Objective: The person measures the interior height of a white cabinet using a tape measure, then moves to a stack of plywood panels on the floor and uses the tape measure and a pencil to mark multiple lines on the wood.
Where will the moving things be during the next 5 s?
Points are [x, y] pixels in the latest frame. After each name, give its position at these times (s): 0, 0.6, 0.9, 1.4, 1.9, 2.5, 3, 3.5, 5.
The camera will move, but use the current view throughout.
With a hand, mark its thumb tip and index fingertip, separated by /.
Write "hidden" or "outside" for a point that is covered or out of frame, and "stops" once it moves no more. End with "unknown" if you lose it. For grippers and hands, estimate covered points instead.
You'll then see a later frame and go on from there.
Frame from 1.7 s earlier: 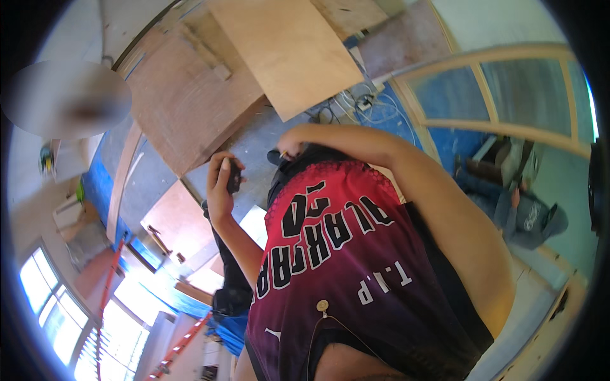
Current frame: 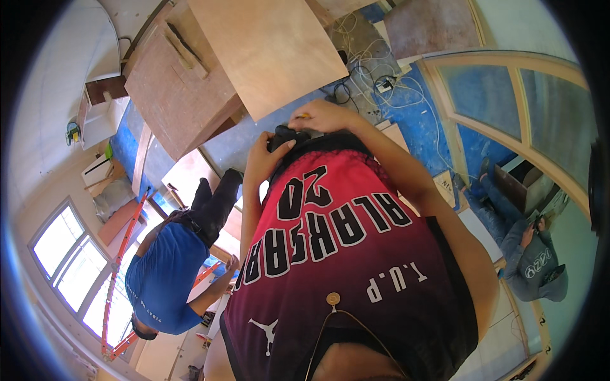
black tape measure with green blade: [281, 139] [282, 137] [261, 123] [263, 90] [253, 96] [256, 86] stops
yellow pencil: [303, 116] [297, 116] [351, 68] [359, 59] [361, 61] [357, 59] [356, 61] [358, 60] [347, 54]
left hand: [291, 143]/[277, 141] [296, 136]/[271, 120] [272, 124]/[260, 117] [270, 90]/[269, 84] [316, 81]/[322, 65] [322, 71]/[322, 62] stops
right hand: [295, 127]/[297, 125] [287, 134]/[288, 127] [332, 80]/[332, 80] [343, 59]/[347, 60] [340, 60]/[343, 60] [336, 59]/[338, 57] [336, 58]/[335, 53] [336, 64]/[336, 56] [338, 58]/[336, 53]

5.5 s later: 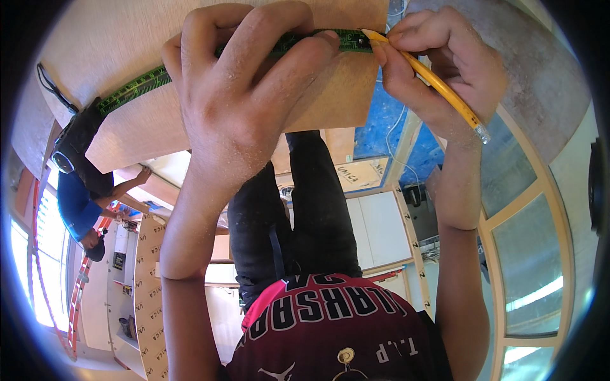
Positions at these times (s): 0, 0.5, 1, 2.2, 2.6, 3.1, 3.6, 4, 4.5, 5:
yellow pencil: [432, 79] [433, 82] [444, 84] [441, 86] [467, 70] [436, 77] [435, 82] stops
right hand: [383, 69]/[398, 50] [382, 77]/[406, 51] [407, 52]/[421, 33] [395, 58]/[408, 43] [428, 39]/[436, 27] [401, 59]/[403, 43] [396, 64]/[396, 47] stops

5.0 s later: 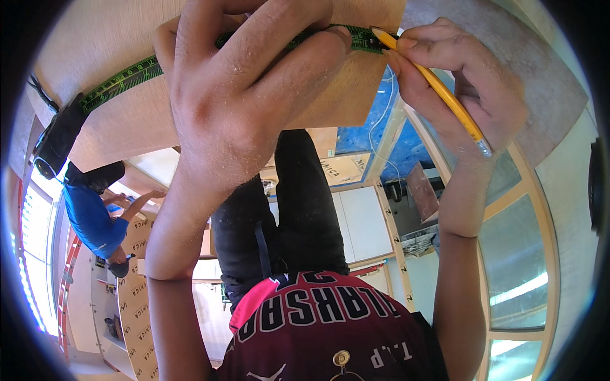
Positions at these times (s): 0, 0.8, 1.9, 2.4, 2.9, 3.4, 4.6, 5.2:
black tape measure with green blade: [60, 138] [64, 138] [90, 97] [90, 97] hidden hidden hidden hidden
yellow pencil: [437, 86] [438, 88] [399, 104] [575, 109] hidden hidden hidden hidden
left hand: [319, 65]/[335, 37] [319, 68]/[342, 40] [104, 202]/[47, 199] [202, 185]/[207, 184] [201, 204]/[209, 198] [124, 182]/[129, 173] [49, 222]/[50, 216] [54, 251]/[54, 247]
right hand: [399, 65]/[405, 50] [402, 66]/[409, 53] [368, 57]/[393, 25] unknown

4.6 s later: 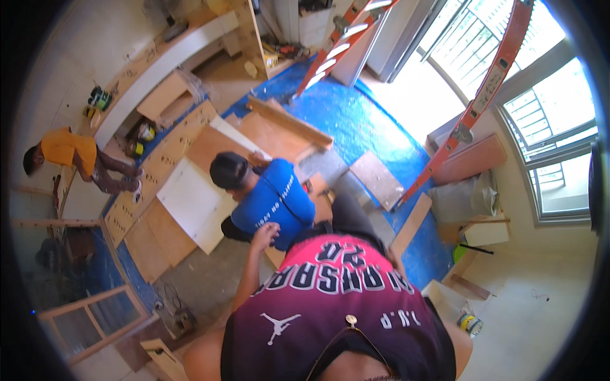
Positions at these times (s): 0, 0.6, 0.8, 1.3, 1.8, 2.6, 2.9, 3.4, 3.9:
yellow pencil: hidden hidden [403, 92] [316, 20] [332, 21] hidden hidden hidden hidden
left hand: [270, 229]/[272, 230] [291, 173]/[296, 173] [307, 135]/[306, 135] [282, 128]/[283, 130] [245, 86]/[248, 90] [226, 5]/[224, 7] outside outside outside
right hand: [378, 246]/[378, 250] [383, 106]/[383, 107] [397, 88]/[395, 92] [308, 20]/[302, 24] [325, 19]/[321, 20] [318, 18]/[313, 19] [304, 21]/[302, 24] outside outside

